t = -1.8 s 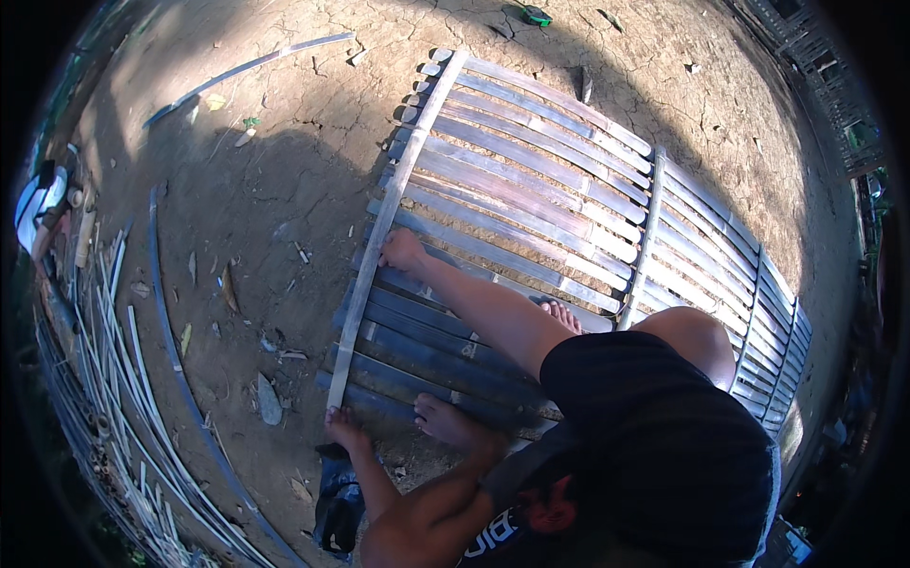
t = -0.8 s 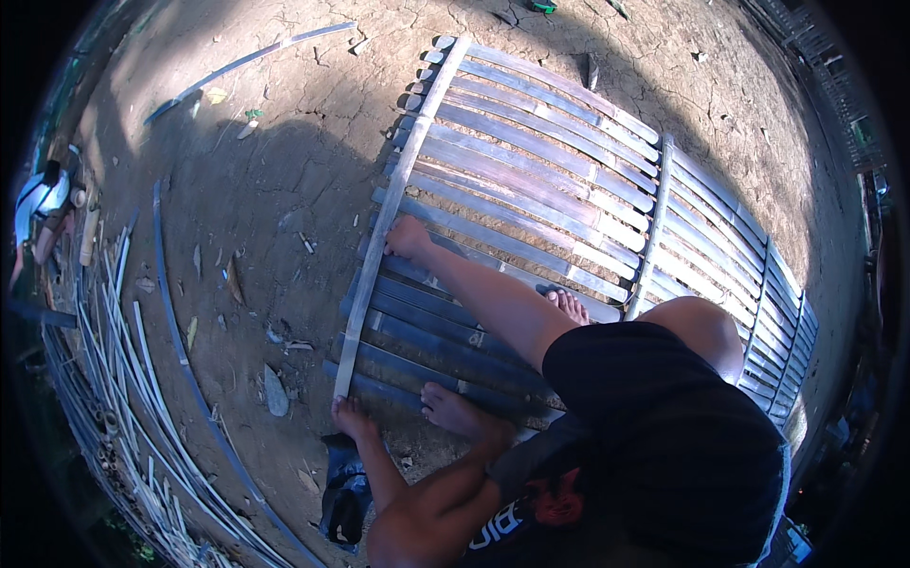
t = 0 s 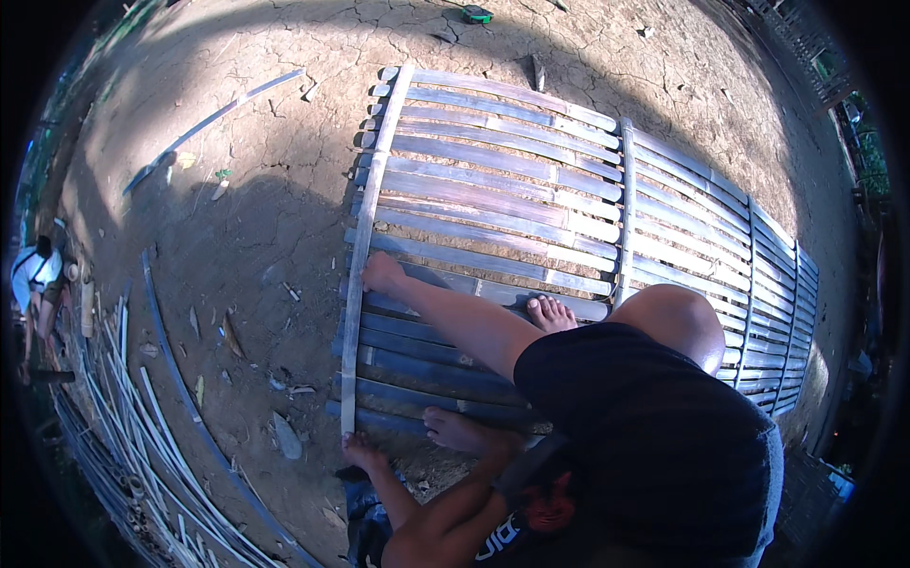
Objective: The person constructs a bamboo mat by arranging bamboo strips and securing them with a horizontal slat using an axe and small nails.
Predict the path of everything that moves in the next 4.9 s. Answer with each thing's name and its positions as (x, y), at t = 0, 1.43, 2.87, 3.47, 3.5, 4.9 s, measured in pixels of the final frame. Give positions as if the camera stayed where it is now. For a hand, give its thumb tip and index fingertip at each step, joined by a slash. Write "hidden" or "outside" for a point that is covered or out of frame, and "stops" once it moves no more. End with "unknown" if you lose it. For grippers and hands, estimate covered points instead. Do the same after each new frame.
pale flat bamboo cross slat: (361, 247) (367, 276) (368, 263) (363, 263) (365, 263) (359, 268)
left hand: (346, 434)/(348, 430) (357, 424)/(356, 423) (349, 427)/(348, 426) (348, 426)/(349, 424) (349, 425)/(350, 423) (373, 300)/(354, 279)
right hand: (365, 279)/(366, 280) (371, 261)/(374, 267) stops

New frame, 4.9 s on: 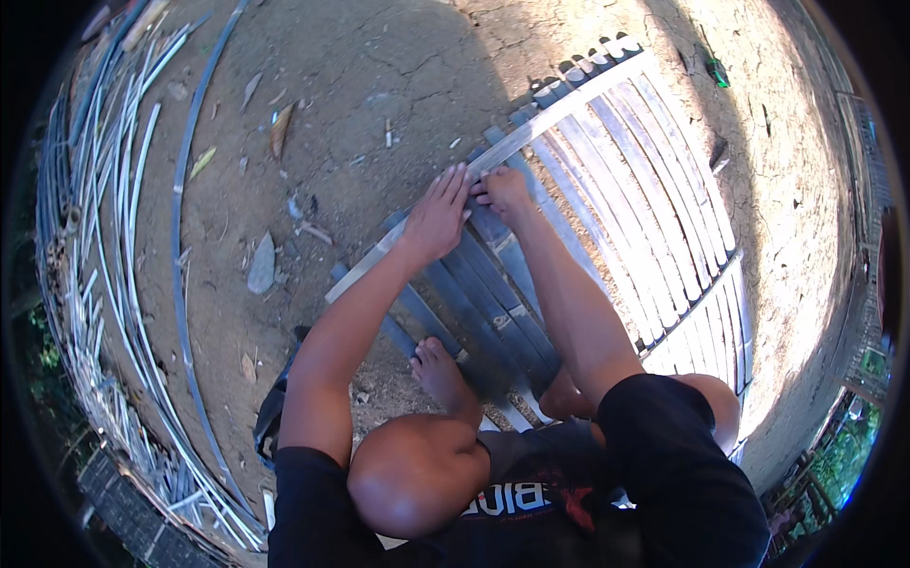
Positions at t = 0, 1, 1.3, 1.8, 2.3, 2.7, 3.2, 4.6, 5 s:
pale flat bamboo cross slat: (473, 169) (503, 157) (513, 145) (555, 113) (562, 113) (544, 118) stops
left hand: (467, 209)/(467, 176) (452, 242)/(448, 197) (485, 234)/(456, 195) (609, 53)/(612, 47) (619, 67)/(630, 51) (611, 66)/(625, 51) (609, 65)/(631, 53) (608, 71)/(621, 41) (600, 63)/(620, 39)
right hand: (480, 172)/(477, 180) (570, 98)/(594, 73) (567, 97)/(590, 71) (566, 95)/(586, 72) (561, 95)/(582, 69) (566, 88)/(585, 64) (630, 83)/(653, 86) (632, 67)/(651, 76) (637, 71)/(648, 64)

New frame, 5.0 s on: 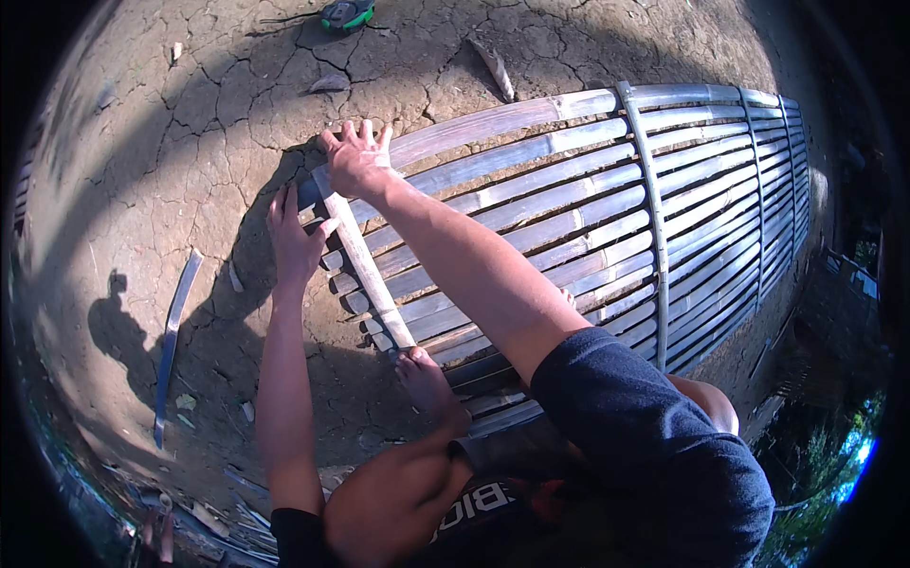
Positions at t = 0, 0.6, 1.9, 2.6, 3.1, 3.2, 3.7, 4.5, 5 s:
left hand: (331, 221)/(295, 180) (332, 226)/(310, 180) (352, 248)/(318, 192) (361, 269)/(319, 208) (330, 254)/(328, 213) (328, 253)/(329, 213) (356, 267)/(328, 212) (375, 299)/(340, 226) (387, 245)/(357, 201)
right hand: (343, 165)/(332, 131) (343, 167)/(340, 153) (344, 164)/(339, 149) (343, 160)/(339, 149) (343, 161)/(338, 148) (344, 161)/(338, 148) (341, 163)/(336, 147) (343, 157)/(339, 141) (346, 163)/(341, 151)

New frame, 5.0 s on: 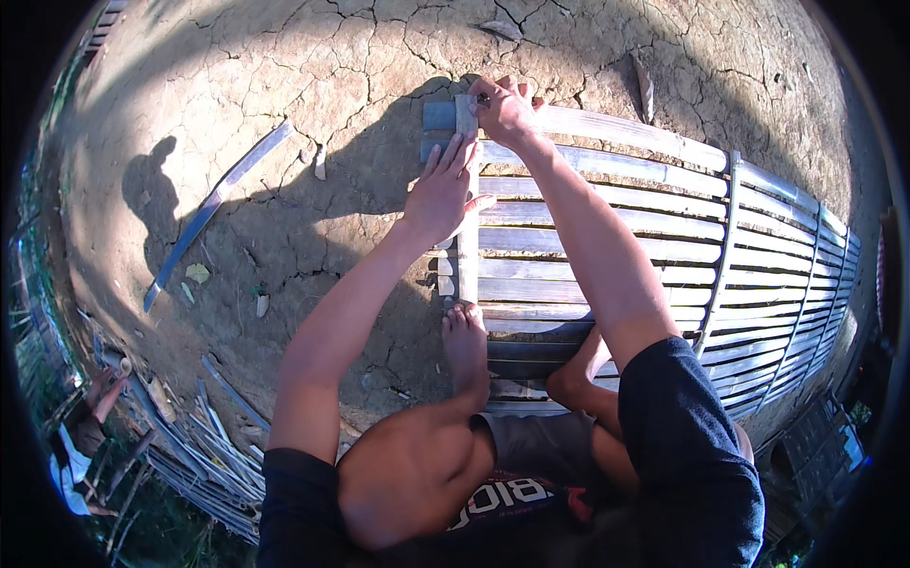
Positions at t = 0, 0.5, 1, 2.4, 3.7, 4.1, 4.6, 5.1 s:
pale flat bamboo cross slat: (468, 291) (469, 286) (463, 294) (464, 295) (460, 320) stops
left hand: (486, 196)/(475, 144) (471, 193)/(476, 146) (449, 205)/(465, 152) (476, 247)/(451, 223) (462, 345)/(449, 344) (462, 345)/(448, 349) (456, 343)/(446, 346) (473, 375)/(457, 373)
right hand: (475, 107)/(473, 94) (471, 109)/(467, 95) (453, 120)/(458, 97) (463, 117)/(466, 89) (475, 98)/(473, 70) stops

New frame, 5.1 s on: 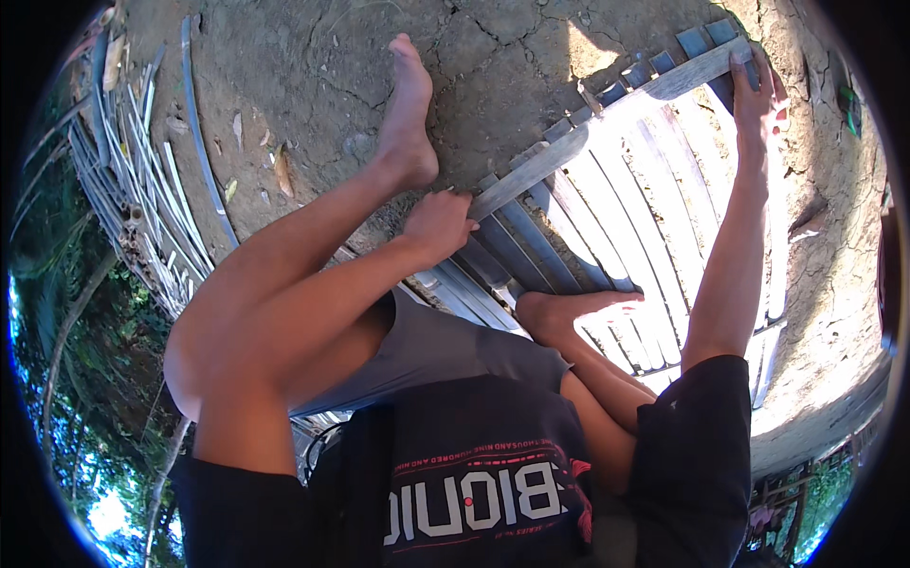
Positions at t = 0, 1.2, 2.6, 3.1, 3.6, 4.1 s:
pale flat bamboo cross slat: (529, 173) (529, 187) (569, 154) (562, 156) (550, 166) (557, 160)
left hand: (475, 227)/(460, 210) (453, 251)/(439, 232) (446, 252)/(433, 238) (446, 251)/(432, 238) (445, 254)/(430, 241) (447, 209)/(425, 194)

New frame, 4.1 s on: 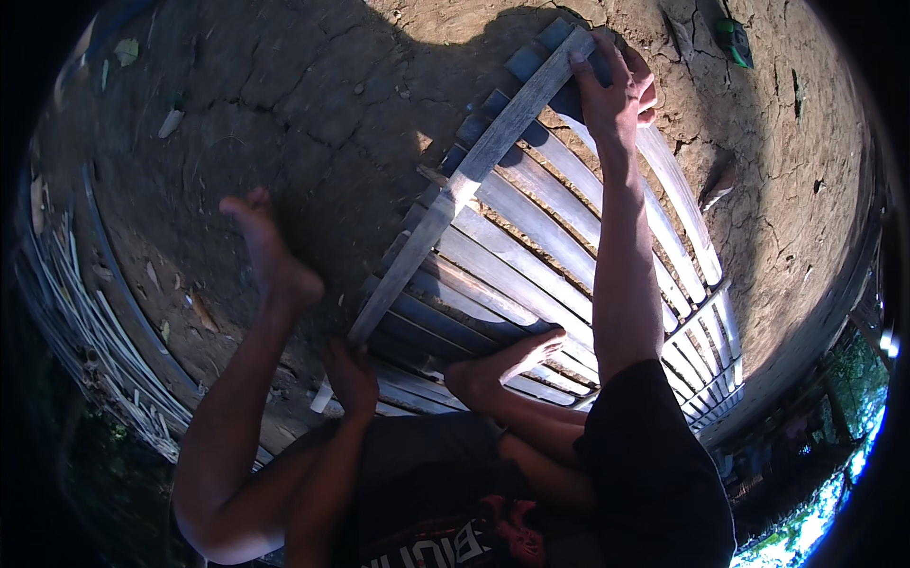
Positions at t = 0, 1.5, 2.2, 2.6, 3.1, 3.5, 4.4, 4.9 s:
pale flat bamboo cross slat: (418, 247) (427, 231) (409, 268) (420, 255) (420, 240) (427, 242) (430, 244) (431, 236)
left hand: (342, 320)/(322, 308) (454, 255)/(454, 202) (397, 250)/(436, 203) (404, 244)/(443, 204) (424, 232)/(442, 199) (494, 114)/(526, 84) (458, 95)/(503, 76) (440, 86)/(483, 72)
right hand: (570, 59)/(591, 39) (552, 48)/(576, 27) (552, 53)/(576, 28) (563, 51)/(578, 26) (562, 56)/(583, 31) (547, 70)/(576, 33) (562, 75)/(551, 25) (556, 61)/(543, 22)

